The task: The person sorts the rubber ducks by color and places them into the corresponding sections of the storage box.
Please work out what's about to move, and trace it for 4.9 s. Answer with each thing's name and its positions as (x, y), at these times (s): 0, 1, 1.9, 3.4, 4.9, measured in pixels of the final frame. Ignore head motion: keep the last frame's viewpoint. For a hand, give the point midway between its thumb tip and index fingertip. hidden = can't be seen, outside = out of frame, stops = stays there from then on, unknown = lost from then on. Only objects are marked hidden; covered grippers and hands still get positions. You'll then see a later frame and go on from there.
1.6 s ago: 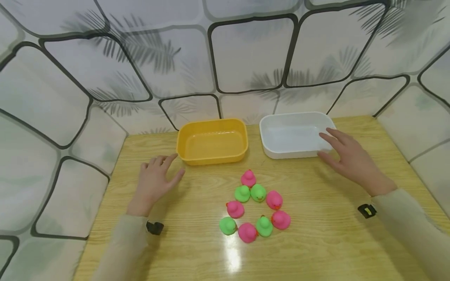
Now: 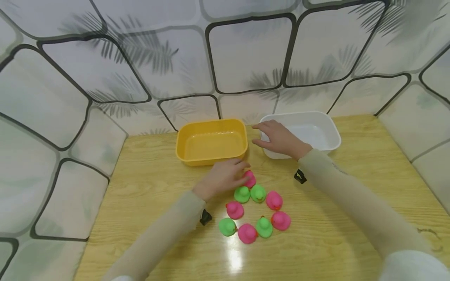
pink rubber duck: (250, 179) (249, 174) (205, 144) (196, 151) (196, 151)
left hand: (250, 174) (250, 169) (206, 141) (203, 157) (234, 208)

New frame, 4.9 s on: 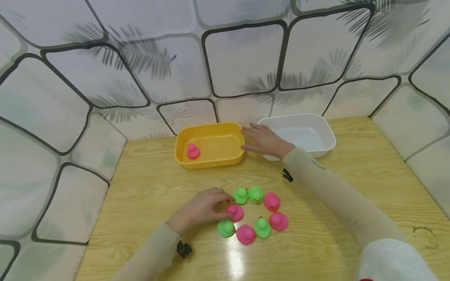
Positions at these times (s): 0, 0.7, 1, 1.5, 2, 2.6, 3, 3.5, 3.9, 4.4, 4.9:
pink rubber duck: (235, 212) (227, 208) (218, 196) (209, 173) (205, 150) (207, 145) (206, 149) (211, 150) stops
left hand: (232, 208) (225, 205) (215, 194) (206, 172) (203, 149) (206, 144) (204, 147) (206, 160) (213, 171) (228, 192) (240, 213)

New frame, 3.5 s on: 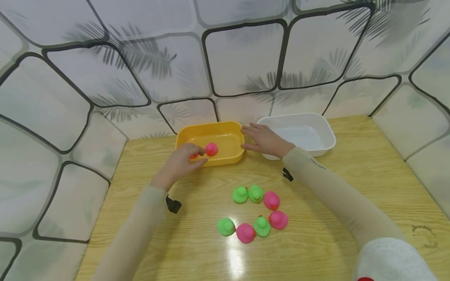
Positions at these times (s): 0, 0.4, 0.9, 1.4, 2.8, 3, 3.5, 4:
pink rubber duck: (245, 233) (245, 233) (245, 233) (245, 233) (246, 232) (245, 230) (239, 212) (222, 187)
left hand: (207, 159) (213, 170) (228, 190) (240, 212) (249, 232) (248, 229) (240, 210) (222, 184)

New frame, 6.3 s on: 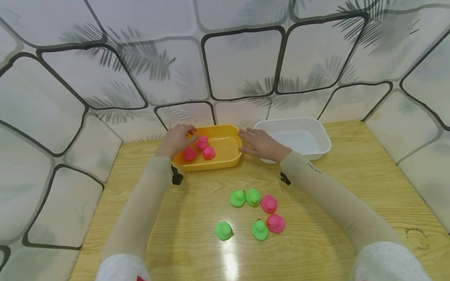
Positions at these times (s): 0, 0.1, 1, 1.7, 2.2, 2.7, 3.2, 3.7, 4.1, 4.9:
pink rubber duck: (276, 224) (276, 224) (276, 224) (276, 224) (276, 224) (276, 224) (276, 224) (278, 220) (268, 209) (245, 186)
left hand: (198, 135) (198, 136) (216, 158) (246, 189) (264, 209) (275, 220) (276, 222) (276, 217) (267, 206) (243, 183)

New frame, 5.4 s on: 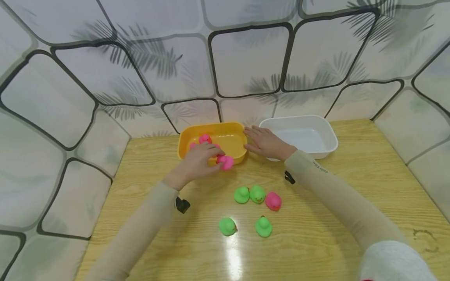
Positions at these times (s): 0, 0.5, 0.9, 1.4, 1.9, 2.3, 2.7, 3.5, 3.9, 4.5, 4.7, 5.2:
pink rubber duck: (226, 162) (207, 154) (202, 154) stops
pink rubber duck: (274, 201) (274, 201) (274, 201) (274, 201) (274, 201) (274, 201) (274, 201) (276, 203) (264, 193) (234, 157) (227, 147) (230, 152)
left hand: (223, 161) (206, 150) (200, 151) (212, 157) (243, 178) (261, 194) (274, 202) (278, 204) (267, 194) (235, 156) (228, 147) (227, 147)

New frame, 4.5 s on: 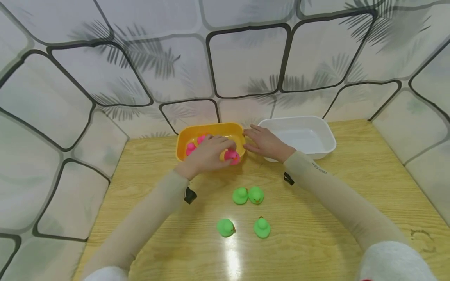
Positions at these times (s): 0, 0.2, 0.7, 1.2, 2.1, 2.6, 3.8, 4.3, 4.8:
pink rubber duck: (232, 158) (225, 148) (228, 153) (228, 153) (228, 153) hidden hidden hidden hidden
green rubber duck: (226, 227) (226, 227) (226, 227) (226, 227) (226, 227) (226, 227) (235, 219) (251, 192) (270, 159)
left hand: (234, 156) (226, 148) (225, 147) (225, 150) (240, 145) (250, 144) (264, 141) stops
right hand: (244, 140) (244, 140) (243, 140) (243, 142) (238, 206) (230, 231) (239, 222) (255, 195) (273, 162)

